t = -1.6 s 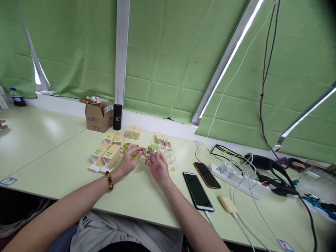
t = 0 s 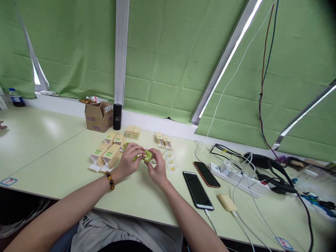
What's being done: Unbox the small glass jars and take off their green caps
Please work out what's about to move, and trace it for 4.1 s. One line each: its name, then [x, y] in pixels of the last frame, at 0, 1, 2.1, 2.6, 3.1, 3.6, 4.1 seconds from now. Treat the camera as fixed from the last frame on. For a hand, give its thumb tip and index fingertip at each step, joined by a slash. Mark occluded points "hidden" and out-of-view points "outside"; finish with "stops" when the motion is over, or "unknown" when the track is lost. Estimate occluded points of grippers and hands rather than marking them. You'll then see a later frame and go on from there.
green jar cap: [148, 156] [146, 155] [139, 147] [140, 149] [141, 150] [141, 150] [141, 153]
small clear jar: [150, 157] [150, 155] [166, 155] [163, 164] [162, 165] [162, 165] hidden
left hand: [143, 155]/[146, 155] [142, 152]/[142, 154] [137, 144]/[134, 147] [138, 146]/[135, 148] [139, 147]/[136, 149] [140, 148]/[136, 149] [143, 152]/[140, 152]
right hand: [147, 161]/[148, 151] [147, 161]/[146, 150] [166, 155]/[166, 156] [167, 167]/[164, 167] [169, 167]/[166, 166] [167, 166]/[165, 164] [144, 160]/[147, 148]

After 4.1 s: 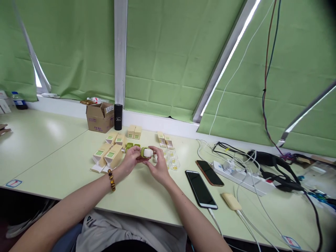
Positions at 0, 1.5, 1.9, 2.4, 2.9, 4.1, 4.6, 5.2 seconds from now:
green jar cap: [143, 153] [154, 153] [152, 152] [151, 153] [152, 154] [151, 154] [151, 155] [157, 150]
white egg-shaped insert: [148, 153] [149, 153] [148, 153] [148, 155] [149, 156] [147, 154] [146, 154] [135, 142]
left hand: [145, 152]/[141, 151] [146, 157]/[151, 150] [147, 157]/[151, 149] [148, 158]/[152, 151] [149, 159]/[154, 151] [146, 156]/[151, 151] [146, 155]/[149, 150] [134, 139]/[135, 139]
right hand: [146, 160]/[149, 148] [148, 158]/[152, 147] [151, 156]/[151, 149] [151, 155]/[147, 149] [150, 155]/[147, 150] [148, 159]/[148, 148] [149, 159]/[148, 149] [156, 152]/[159, 145]

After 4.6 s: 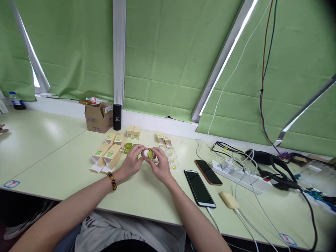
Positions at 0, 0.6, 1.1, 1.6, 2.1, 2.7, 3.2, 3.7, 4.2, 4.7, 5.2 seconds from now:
green jar cap: [150, 155] [156, 149] [165, 145] [166, 144] [165, 145] [163, 146] [162, 146] [161, 147] [152, 150] [150, 151] [149, 152]
white egg-shaped insert: [145, 153] [134, 141] [139, 144] hidden hidden hidden hidden [150, 157] hidden hidden hidden
left hand: [145, 155]/[148, 150] [133, 139]/[134, 139] [139, 142]/[139, 138] [151, 158]/[149, 159] [152, 158]/[150, 159] [152, 157]/[151, 158] [146, 157]/[149, 159] [147, 151]/[148, 151] [142, 154]/[148, 151] [145, 153]/[144, 153] [144, 155]/[147, 146]
right hand: [148, 158]/[147, 149] [155, 152]/[158, 145] [163, 148]/[167, 141] [165, 147]/[169, 141] [164, 147]/[167, 141] [162, 148]/[165, 141] [161, 149]/[165, 141] [160, 149]/[163, 141] [153, 155]/[158, 148] [147, 159]/[152, 148] [148, 158]/[151, 151]

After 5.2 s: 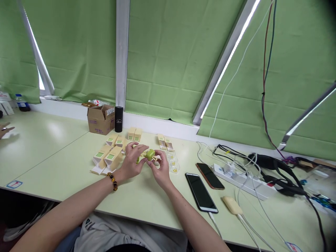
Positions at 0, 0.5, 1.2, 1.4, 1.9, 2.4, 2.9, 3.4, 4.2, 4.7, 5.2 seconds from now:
green jar cap: [150, 154] [150, 156] [151, 157] [150, 157] [149, 158] [152, 156] [149, 157] stops
small yellow plastic piece: [148, 153] [148, 154] hidden hidden hidden hidden hidden hidden hidden hidden [151, 159]
left hand: [145, 157]/[148, 148] [144, 156]/[146, 156] [145, 157]/[148, 155] [145, 156]/[147, 156] [145, 156]/[146, 157] [146, 157]/[147, 146] [149, 160]/[151, 151] [145, 160]/[151, 154] stops

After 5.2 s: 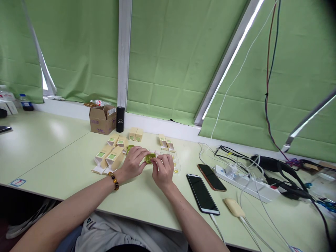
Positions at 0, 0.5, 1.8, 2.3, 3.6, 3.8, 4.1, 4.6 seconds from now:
green jar cap: [150, 158] [146, 153] [135, 141] [136, 143] [129, 159] stops
small yellow plastic piece: [152, 160] [150, 161] hidden [143, 159] stops
left hand: [146, 159]/[151, 154] [143, 154]/[147, 148] [136, 141]/[135, 145] [135, 141]/[135, 145] [124, 154]/[125, 160] [123, 157]/[124, 163] stops
right hand: [155, 160]/[151, 160] [155, 161]/[151, 161] [146, 158]/[144, 160] [151, 155]/[149, 155] [142, 173]/[140, 173] [142, 173]/[140, 173] [142, 173]/[140, 173] [140, 174]/[138, 169]

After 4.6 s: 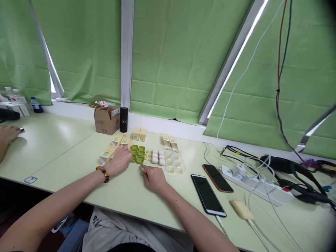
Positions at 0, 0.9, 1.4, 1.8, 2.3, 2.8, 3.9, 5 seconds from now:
small beige carton with green label: [135, 135] [135, 135] [135, 135] [139, 137] [146, 141] [154, 146] [153, 158] [150, 159]
left hand: [128, 158]/[128, 163] [129, 156]/[129, 160] [135, 138]/[139, 136] [139, 139]/[141, 135] [144, 138]/[145, 134] [151, 141]/[147, 137] [145, 154]/[144, 150] [152, 160]/[149, 153]
right hand: [144, 173]/[141, 168] [143, 173]/[141, 168] [143, 174]/[141, 172] [143, 174]/[142, 173] [143, 174]/[140, 170] [152, 163]/[151, 161] [153, 166]/[159, 152] [155, 165]/[155, 154]

